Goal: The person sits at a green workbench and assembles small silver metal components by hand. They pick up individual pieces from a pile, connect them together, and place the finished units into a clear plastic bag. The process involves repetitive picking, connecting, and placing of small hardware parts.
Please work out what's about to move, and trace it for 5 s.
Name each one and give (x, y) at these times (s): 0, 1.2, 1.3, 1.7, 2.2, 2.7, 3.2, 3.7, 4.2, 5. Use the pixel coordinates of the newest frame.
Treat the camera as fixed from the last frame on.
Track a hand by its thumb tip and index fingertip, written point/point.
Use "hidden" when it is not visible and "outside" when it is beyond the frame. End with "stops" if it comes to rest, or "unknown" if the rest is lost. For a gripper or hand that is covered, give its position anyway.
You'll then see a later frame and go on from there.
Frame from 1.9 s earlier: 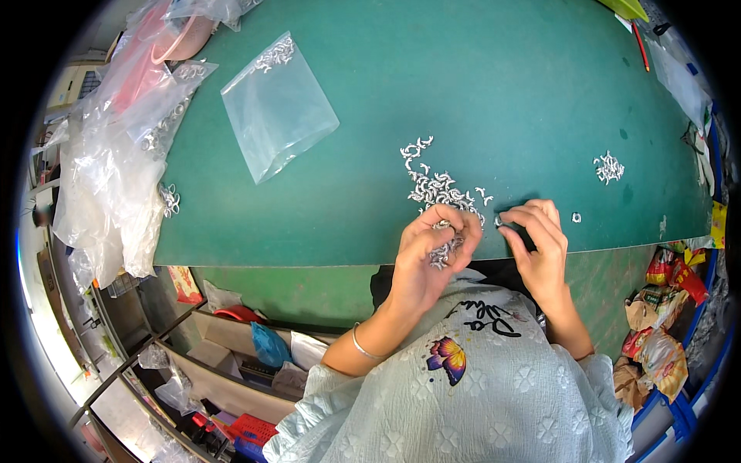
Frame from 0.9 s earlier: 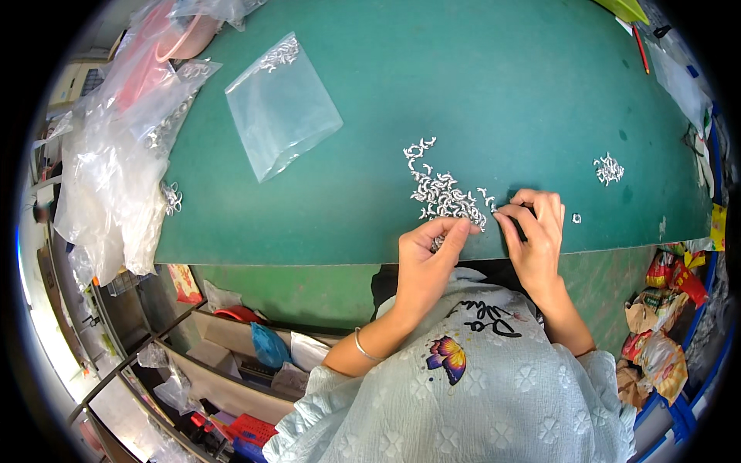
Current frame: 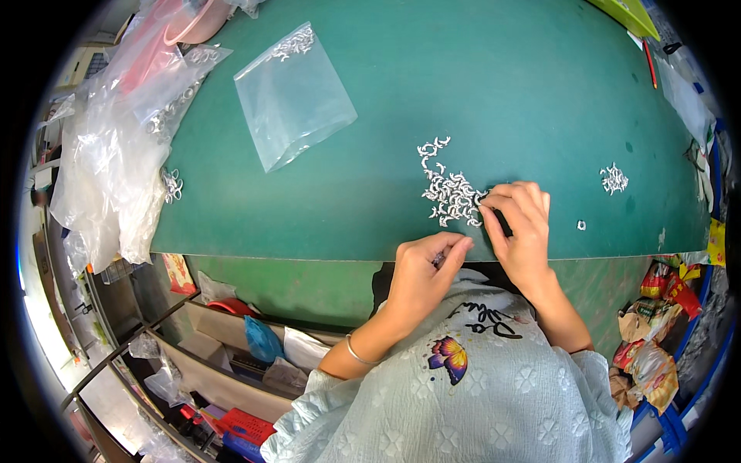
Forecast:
handful of small silver metal pieces: (439, 259) (429, 264) (432, 263) (432, 247) (439, 252) (456, 246) (455, 259) (455, 258) (439, 258) (439, 239)
small curved silver metal piece: hidden hidden hidden hidden (509, 221) (498, 236) (504, 247) (499, 246) (476, 249) hidden
left hand: (463, 240)/(464, 240) (439, 236)/(445, 241) (440, 237)/(446, 242) (454, 235)/(470, 239) (468, 239)/(479, 238) (491, 240)/(494, 235) (492, 251)/(498, 242) (492, 258)/(494, 241) (472, 254)/(470, 243) (467, 236)/(467, 226)
right hand: (485, 210)/(489, 203) (495, 242)/(507, 218) (494, 240)/(505, 217) (504, 227)/(506, 215) (512, 224)/(519, 215) (500, 242)/(511, 233) (506, 247)/(521, 235) (508, 251)/(515, 242) (476, 211)/(475, 185) (501, 213)/(503, 196)

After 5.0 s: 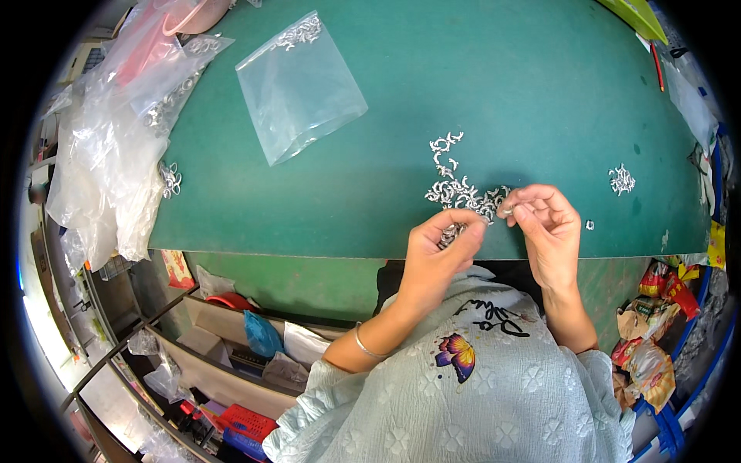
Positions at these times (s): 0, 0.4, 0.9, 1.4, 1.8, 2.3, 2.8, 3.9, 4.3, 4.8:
clear plastic zip bag: (301, 90) (301, 90) (301, 90) (291, 82) (282, 66) (294, 87) stops
handful of small silver metal pieces: (450, 236) (460, 244) (435, 249) (325, 137) (299, 48) stops
small curved silver metal piece: (508, 211) (502, 230) hidden hidden hidden hidden hidden hidden hidden hidden
small curved silver metal piece: hidden hidden hidden hidden hidden hidden hidden (509, 218) (515, 230) (518, 240)
left hand: (480, 234)/(480, 224) (499, 239)/(495, 227) (436, 226)/(445, 227) (296, 123)/(304, 104) (259, 75)/(262, 63) (317, 142)/(313, 125) (486, 181)/(476, 140) (499, 229)/(496, 205) (505, 240)/(508, 223) (509, 247)/(510, 233)
right hand: (514, 212)/(517, 195) (510, 231)/(520, 213) (466, 204)/(464, 177) (351, 96)/(336, 84) (335, 81)/(324, 67) (492, 244)/(503, 167) (479, 178)/(462, 139) (512, 218)/(508, 203) (519, 229)/(519, 219) (519, 242)/(524, 229)

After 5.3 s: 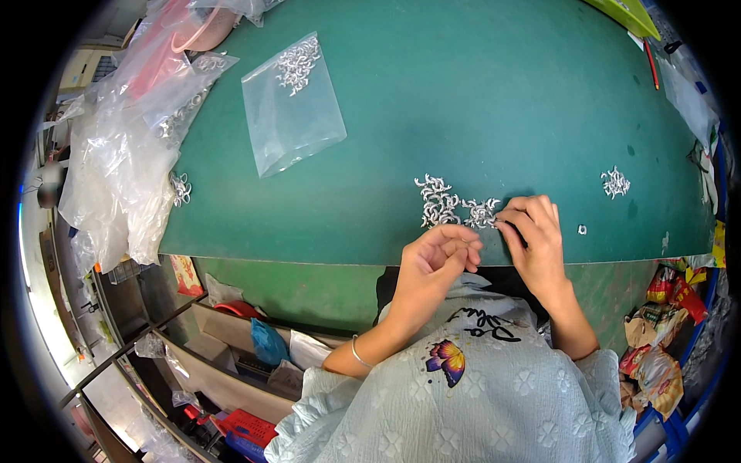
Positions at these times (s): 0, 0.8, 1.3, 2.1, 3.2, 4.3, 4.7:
small curved silver metal piece: (496, 222) (502, 248) hidden hidden hidden hidden hidden
small curved silver metal piece: hidden hidden hidden hidden (499, 240) (508, 228) (614, 188)
left hand: (469, 249)/(472, 238) (491, 256)/(492, 240) (478, 255)/(483, 250) (490, 243)/(492, 227) (496, 251)/(499, 225) (502, 233)/(505, 217) (495, 227)/(500, 215)
right hand: (504, 227)/(505, 214) (502, 252)/(502, 243) (497, 218)/(500, 203) (501, 237)/(504, 229) (505, 242)/(511, 234) (519, 240)/(527, 233) (614, 195)/(619, 193)

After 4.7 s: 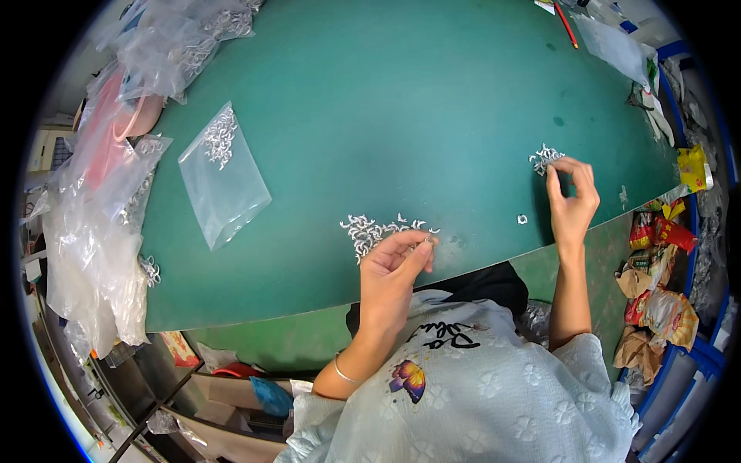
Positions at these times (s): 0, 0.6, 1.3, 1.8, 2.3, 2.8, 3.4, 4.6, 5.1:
small curved silver metal piece: hidden hidden (438, 226) (436, 264) (438, 269) (538, 169) hidden hidden hidden
small curved silver metal piece: hidden hidden hidden hidden hidden hidden hidden (438, 268) (556, 163)
left hand: (425, 245)/(428, 233) (436, 267)/(437, 252) (401, 269)/(408, 261) (432, 272)/(431, 258) (432, 278)/(430, 263) (395, 260)/(397, 247) (398, 264)/(407, 253) (434, 278)/(427, 265) (423, 268)/(422, 268)
right hand: (550, 172)/(554, 168) (451, 265)/(453, 251) (447, 232)/(448, 223) (441, 265)/(443, 256) (445, 267)/(445, 259) (538, 179)/(541, 174) (444, 237)/(443, 228) (446, 267)/(448, 258) (557, 169)/(557, 158)

